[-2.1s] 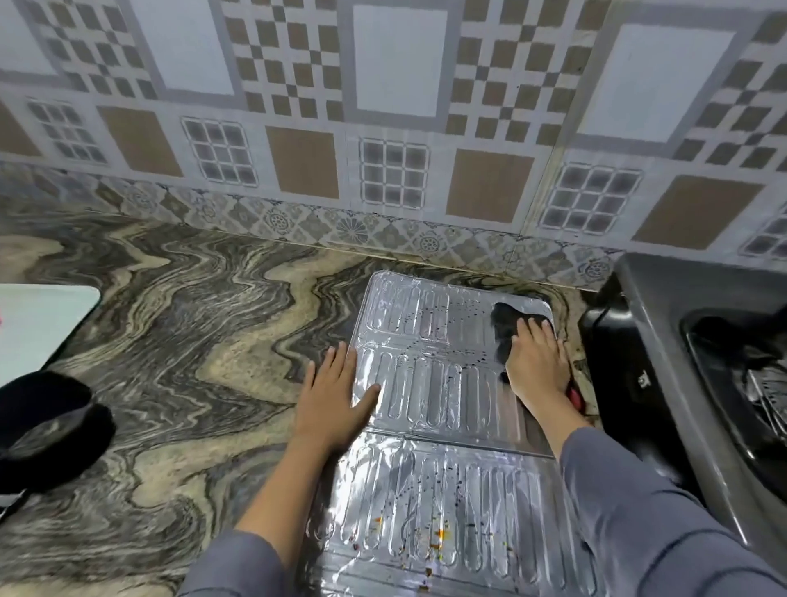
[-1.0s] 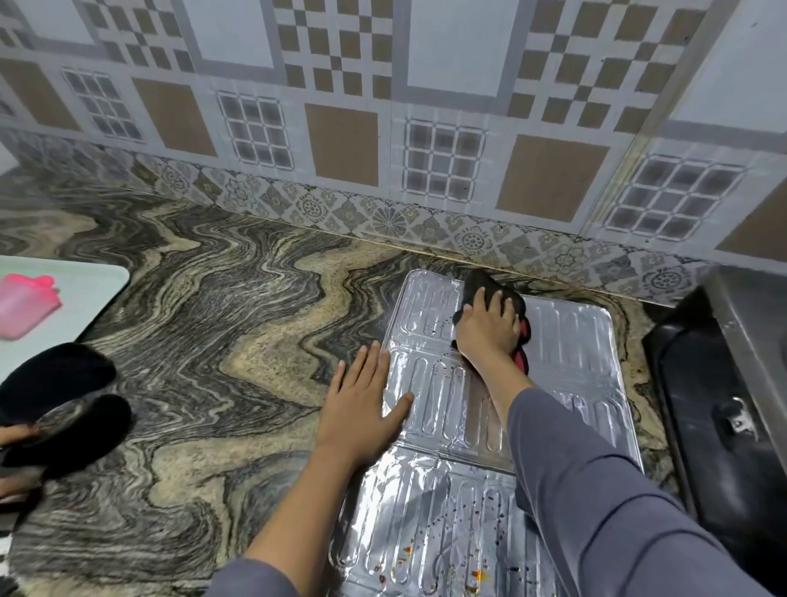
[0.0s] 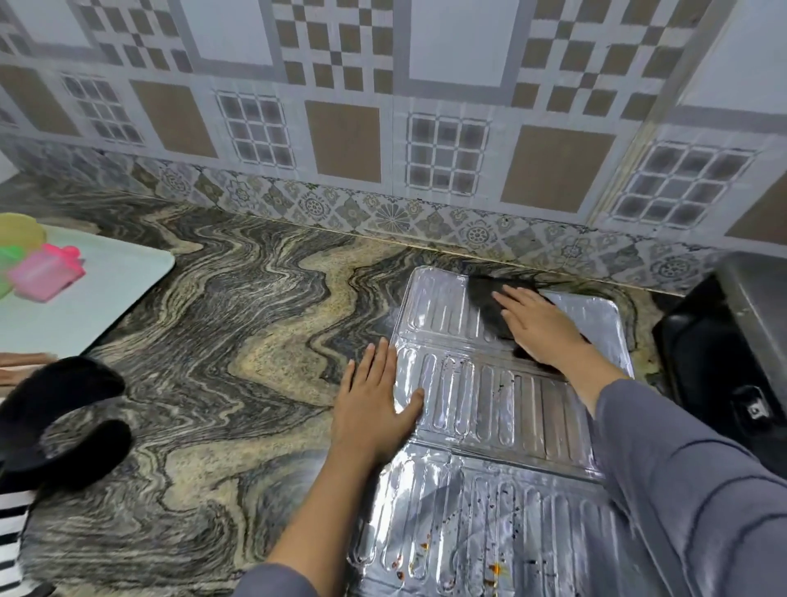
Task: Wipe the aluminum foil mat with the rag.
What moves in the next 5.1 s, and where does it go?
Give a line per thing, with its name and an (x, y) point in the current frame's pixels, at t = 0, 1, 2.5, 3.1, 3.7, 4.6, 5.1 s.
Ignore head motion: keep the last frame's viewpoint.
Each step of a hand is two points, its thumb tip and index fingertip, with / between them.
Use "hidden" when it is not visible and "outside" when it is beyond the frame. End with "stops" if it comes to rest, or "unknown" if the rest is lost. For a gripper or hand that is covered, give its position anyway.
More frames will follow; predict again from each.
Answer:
black and red rag: (510, 313) (556, 331) (522, 373) (427, 373) (595, 383) (601, 374) (606, 403)
left hand: (419, 384)/(390, 336) (407, 432)/(386, 374) (393, 439)/(379, 381) (380, 455)/(367, 399) (383, 461)/(368, 400) (382, 468)/(369, 403) (378, 468)/(362, 415)
right hand: (501, 310)/(490, 291) (532, 324)/(557, 313) (492, 370)/(505, 347) (412, 385)/(398, 358) (570, 385)/(583, 358) (605, 353)/(602, 337) (627, 376)/(614, 346)

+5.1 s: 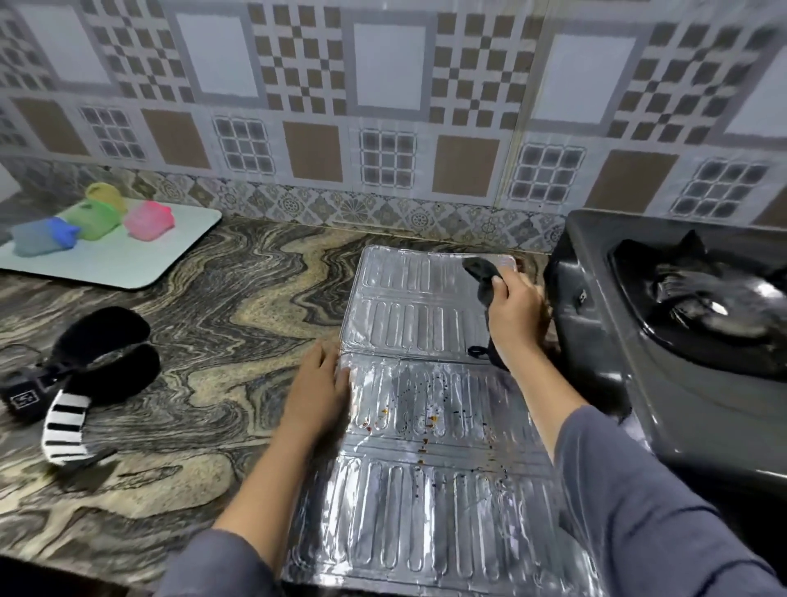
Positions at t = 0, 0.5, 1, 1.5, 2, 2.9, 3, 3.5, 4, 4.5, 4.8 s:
black and red rag: (494, 302) (504, 403) (508, 404) (442, 391) (369, 386) (519, 439) (521, 442) (472, 434) (361, 428) (526, 494) (519, 502)
left hand: (348, 365)/(335, 335) (315, 496)/(302, 445) (322, 507)/(299, 455) (317, 508)/(295, 452) (309, 516)/(293, 451) (309, 509)/(295, 454) (313, 506)/(299, 453) (295, 558)/(294, 483) (292, 558)/(295, 474) (304, 538)/(298, 475) (304, 545)/(302, 482)
right hand: (502, 279)/(497, 266) (516, 406)/(513, 388) (482, 402)/(490, 378) (417, 392)/(425, 365) (340, 386)/(342, 360) (499, 442)/(503, 414) (501, 444)/(504, 416) (442, 430)/(457, 403) (336, 443)/(328, 414) (498, 500)/(507, 464) (493, 506)/(500, 469)

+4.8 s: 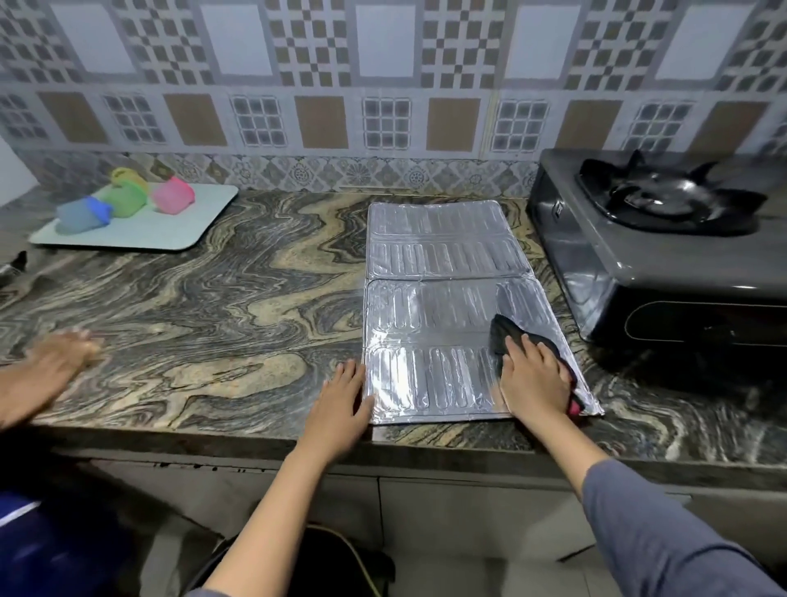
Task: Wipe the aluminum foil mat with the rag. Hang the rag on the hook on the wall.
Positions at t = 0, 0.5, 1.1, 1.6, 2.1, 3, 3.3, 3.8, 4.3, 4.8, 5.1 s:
black and red rag: (526, 352) (457, 359) (400, 380) (513, 386) (564, 379) (543, 396) (499, 355) (486, 299) (518, 257) (536, 159) (529, 142)
left hand: (374, 393)/(363, 358) (363, 405)/(361, 368) (355, 405)/(349, 372) (357, 408)/(352, 374) (363, 406)/(354, 372) (366, 406)/(355, 376) (413, 350)/(399, 322) (475, 279)/(477, 258) (505, 221)/(502, 211) (550, 96)/(554, 82) (532, 90)/(528, 80)
right hand: (508, 355)/(509, 336) (426, 359)/(437, 334) (382, 401)/(372, 382) (495, 401)/(482, 382) (546, 385)/(537, 362) (506, 347)/(497, 333) (492, 274)/(488, 258) (507, 201)/(512, 179) (594, 176)/(604, 173) (569, 122)/(563, 104) (570, 73)/(563, 74)

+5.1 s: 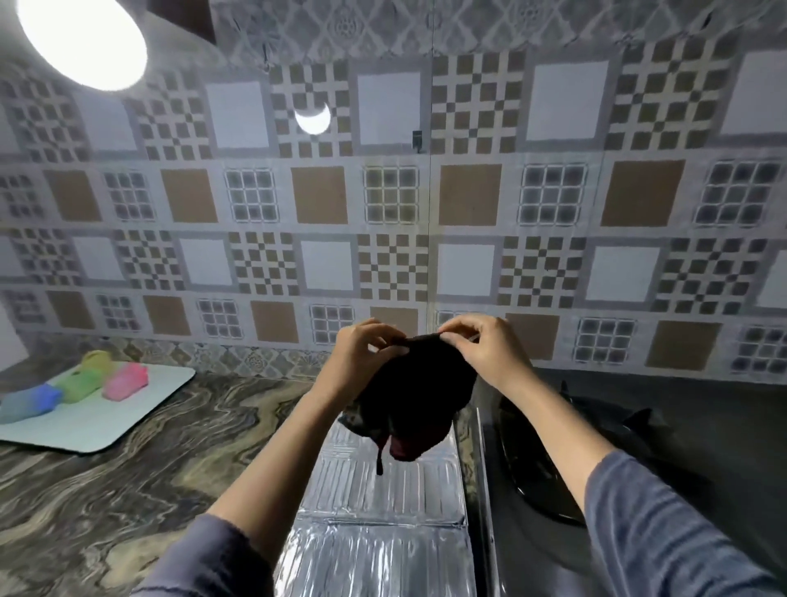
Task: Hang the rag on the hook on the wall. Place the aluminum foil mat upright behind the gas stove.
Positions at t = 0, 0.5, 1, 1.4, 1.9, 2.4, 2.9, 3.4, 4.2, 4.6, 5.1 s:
black and red rag: (412, 394) (423, 279) (413, 191) (410, 210) (416, 214) (414, 192) (410, 201) stops
folding aluminum foil mat: (381, 519) (381, 519) (381, 519) (381, 519) (381, 519) (381, 519) (381, 519) (381, 540) (326, 463) (310, 386) (309, 389)
left hand: (405, 348)/(404, 336) (407, 223)/(409, 217) (393, 126)/(395, 121) (392, 154)/(397, 148) (393, 172)/(399, 166) (352, 185)/(348, 175) (269, 435)/(258, 424) (277, 537)/(261, 521) (242, 412)/(242, 388) (251, 318)/(254, 313) (234, 324)/(244, 333)
right hand: (443, 334)/(436, 333) (449, 214)/(444, 214) (433, 125)/(429, 124) (431, 157)/(427, 158) (434, 168)/(426, 158) (386, 184)/(379, 176) (301, 408)/(294, 397) (279, 503)/(269, 497) (262, 374)/(264, 373) (293, 295)/(291, 293) (316, 304)/(312, 304)

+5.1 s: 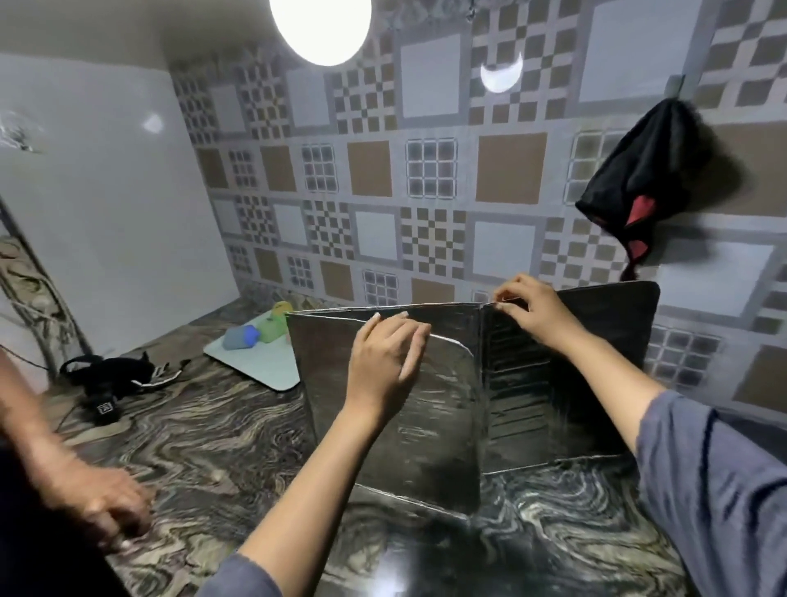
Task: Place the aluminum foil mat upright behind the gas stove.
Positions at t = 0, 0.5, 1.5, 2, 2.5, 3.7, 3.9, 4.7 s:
folding aluminum foil mat: (473, 394) (490, 389) (474, 356) (567, 342) (705, 357) outside outside outside
left hand: (421, 326)/(424, 332) (384, 319)/(361, 294) (369, 306)/(349, 282) (430, 304)/(430, 278) (561, 315)/(569, 282) (745, 331)/(752, 298) (746, 332)/(735, 303) outside/(784, 285)
right hand: (497, 305)/(492, 303) (523, 307)/(513, 303) (499, 292)/(476, 284) (601, 280)/(582, 275) (720, 294)/(693, 289) outside outside outside

